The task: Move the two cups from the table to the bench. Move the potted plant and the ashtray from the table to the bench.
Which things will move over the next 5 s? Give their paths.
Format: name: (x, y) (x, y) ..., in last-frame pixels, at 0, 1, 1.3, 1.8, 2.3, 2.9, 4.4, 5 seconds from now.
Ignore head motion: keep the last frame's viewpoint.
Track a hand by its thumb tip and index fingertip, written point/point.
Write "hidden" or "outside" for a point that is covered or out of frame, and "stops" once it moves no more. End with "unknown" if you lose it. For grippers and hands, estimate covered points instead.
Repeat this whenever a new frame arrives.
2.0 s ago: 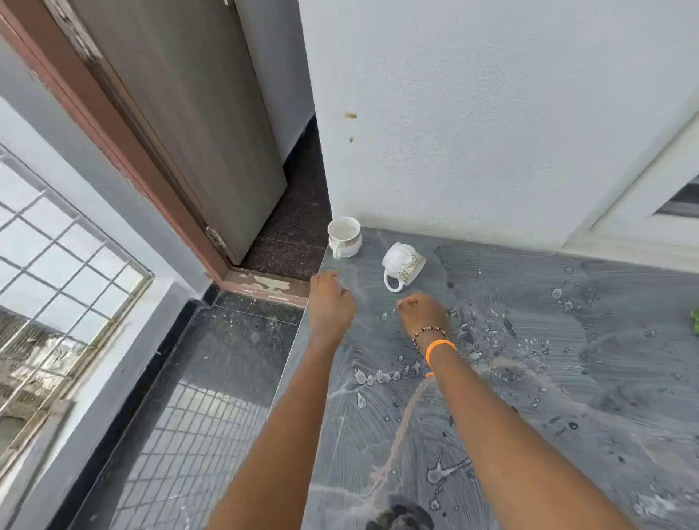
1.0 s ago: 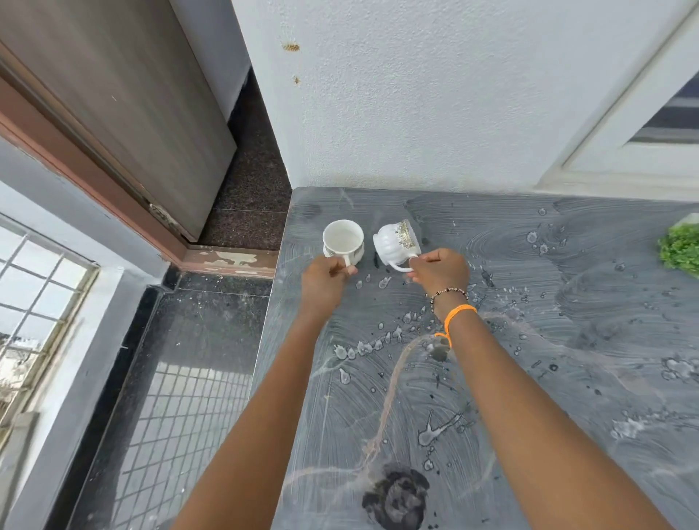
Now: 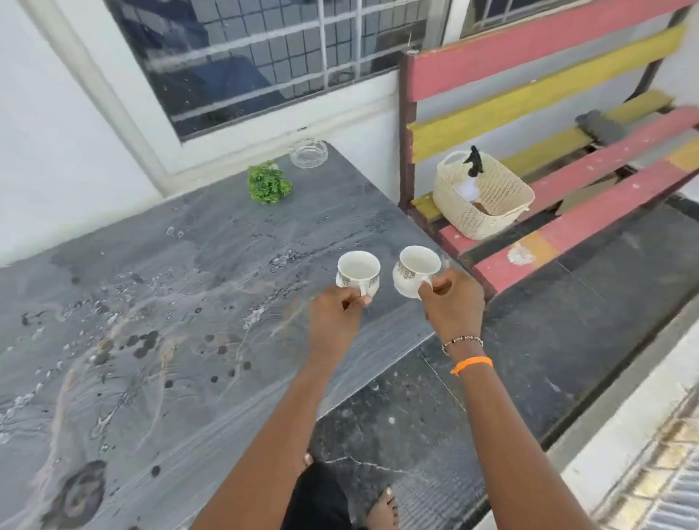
white cup with gold pattern: (358, 272) (517, 246) (511, 256) (504, 263) stops
white cup with gold pattern: (417, 270) (548, 252) (531, 255) (524, 255) stops
small green potted plant: (268, 184) (268, 184) (268, 184) (268, 184) (268, 184) (268, 184) (302, 191) (319, 188)
clear glass ashtray: (308, 153) (308, 153) (308, 153) (308, 153) (308, 153) (308, 153) (316, 165) (327, 172)
left hand: (366, 298)/(362, 311) (519, 258)/(516, 265) (514, 268)/(510, 270) (515, 278)/(510, 279) (498, 262)/(500, 260) (364, 229)/(361, 221) (279, 189)/(290, 168) (311, 204)/(296, 184)
right hand: (425, 285)/(430, 291) (555, 261)/(560, 262) (540, 264)/(543, 267) (531, 267)/(535, 268) (518, 243)/(522, 245) (379, 211)/(386, 214) (331, 163)/(335, 157) (337, 174)/(345, 175)

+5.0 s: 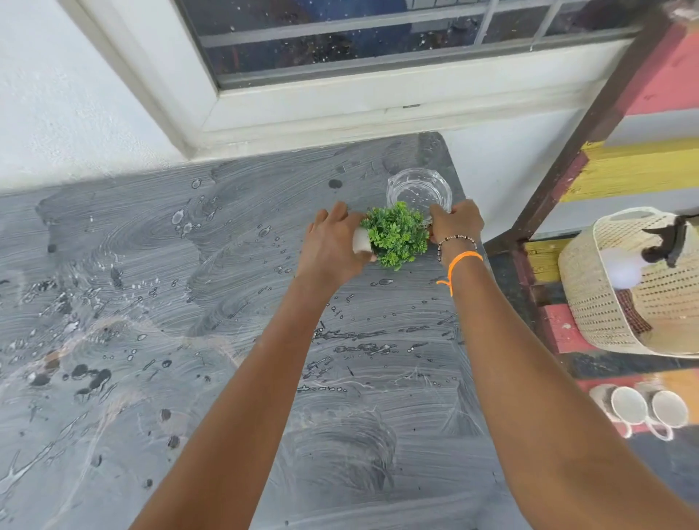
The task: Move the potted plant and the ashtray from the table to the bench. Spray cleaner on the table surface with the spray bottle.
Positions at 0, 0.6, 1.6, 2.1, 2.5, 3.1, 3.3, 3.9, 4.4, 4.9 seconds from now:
small green potted plant: (393, 234) (504, 287) outside outside outside outside stops
clear glass ashtray: (419, 195) (575, 286) outside outside outside outside stops
white spray bottle with black trigger: (630, 264) (630, 264) (630, 264) (630, 264) (630, 264) (630, 264) (630, 264) (624, 268) outside (644, 473)
left hand: (371, 254)/(362, 212) (530, 325)/(526, 303) outside outside outside outside outside (676, 327)/(679, 320) (681, 329)/outside (552, 486)/(577, 487)
right hand: (432, 207)/(443, 217) (604, 304)/(619, 310) outside outside outside outside outside (642, 268)/(641, 252) outside (695, 397)/(671, 366)

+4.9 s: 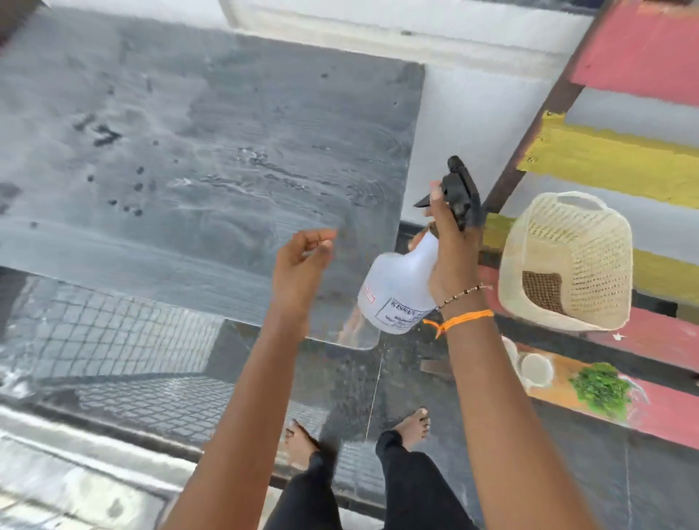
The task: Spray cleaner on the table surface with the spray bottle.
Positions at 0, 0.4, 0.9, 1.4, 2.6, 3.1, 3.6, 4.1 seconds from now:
white spray bottle with black trigger: (407, 279) (167, 317) (67, 191) (59, 147) (243, 197) (157, 235) outside (2, 333)
left hand: (330, 244)/(338, 235) (88, 266)/(96, 257) (26, 198)/(27, 180) (29, 170)/(20, 137) (166, 210)/(163, 155) (99, 205)/(56, 171) outside (10, 271)/outside
right hand: (427, 189)/(432, 179) (122, 225)/(119, 237) (3, 99)/(5, 116) (12, 71)/(17, 87) (266, 117)/(249, 132) (136, 153)/(123, 162) outside outside

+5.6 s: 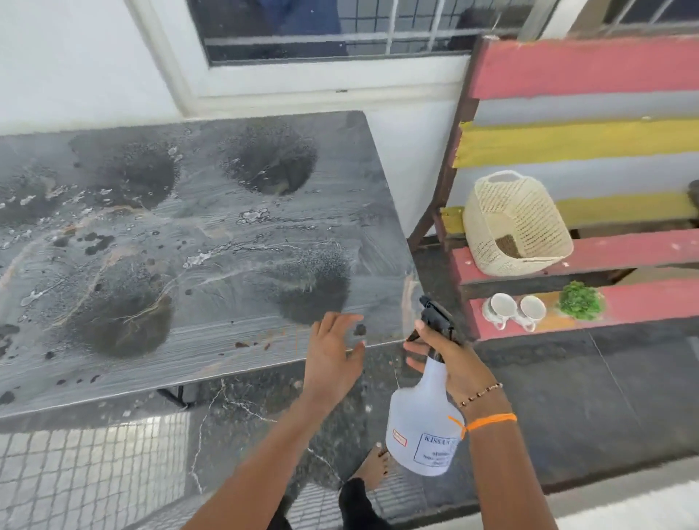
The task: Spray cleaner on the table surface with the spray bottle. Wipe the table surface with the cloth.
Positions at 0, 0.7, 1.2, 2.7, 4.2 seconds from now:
white spray bottle with black trigger: (427, 415) (565, 232) (536, 194) (521, 193) hidden
red checkered cloth: (508, 246) (508, 246) (508, 246) (510, 244) (173, 338)
left hand: (359, 342)/(359, 316) (516, 250)/(527, 247) (521, 212)/(524, 212) (509, 232)/(512, 230) (152, 336)/(156, 328)
right hand: (413, 326)/(410, 329) (577, 182)/(584, 210) (536, 197)/(538, 189) (509, 248)/(515, 245) (175, 357)/(176, 325)

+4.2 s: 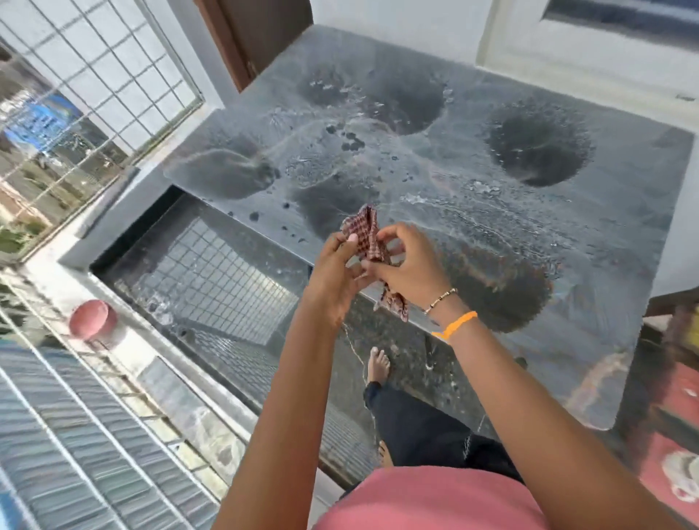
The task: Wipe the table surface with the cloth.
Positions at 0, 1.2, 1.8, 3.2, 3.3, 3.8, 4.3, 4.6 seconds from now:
red checkered cloth: (371, 249) (291, 88) (277, 75) (271, 57) (285, 51) (300, 59) (312, 26) (363, 40)
left hand: (357, 237)/(364, 233) (295, 92)/(304, 94) (233, 104)/(243, 87) (234, 86)/(240, 84) (244, 80)/(244, 79) (261, 83)/(261, 63) (276, 83)/(271, 62) (284, 86)/(273, 64)
right hand: (361, 263)/(375, 240) (314, 103)/(318, 101) (280, 93)/(302, 78) (261, 74)/(265, 59) (280, 69)/(286, 52) (302, 82)/(313, 60) (306, 39)/(312, 23) (364, 54)/(376, 37)

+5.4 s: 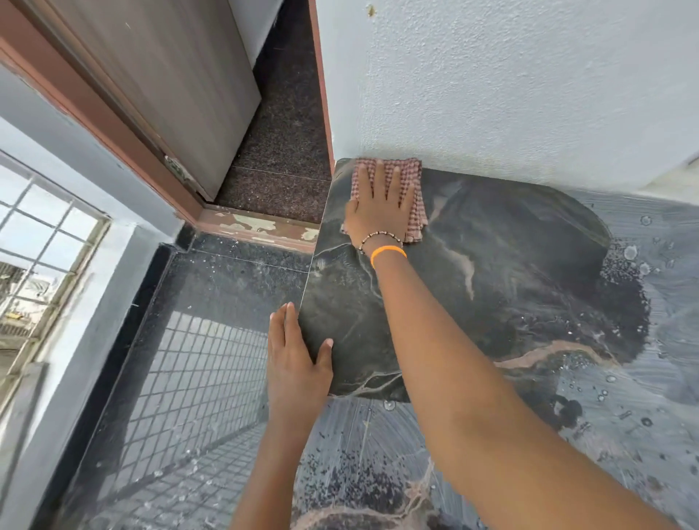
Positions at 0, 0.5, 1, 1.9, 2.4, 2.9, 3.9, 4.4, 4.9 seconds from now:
red checkered cloth: (386, 200) (430, 274) (452, 358) (638, 435) (524, 402) outside outside (556, 227) outside
left hand: (327, 338)/(289, 300) (325, 372)/(289, 329) (277, 403)/(279, 360) (453, 462)/(460, 419) (467, 438)/(477, 388) (605, 441)/(570, 375) (629, 395)/(586, 330) (608, 375)/(563, 315) (630, 375)/(573, 310)
right hand: (357, 202)/(365, 168) (401, 287)/(402, 249) (414, 353)/(434, 312) (598, 430)/(611, 385) (483, 410)/(484, 363) outside outside (530, 238)/(524, 201) outside

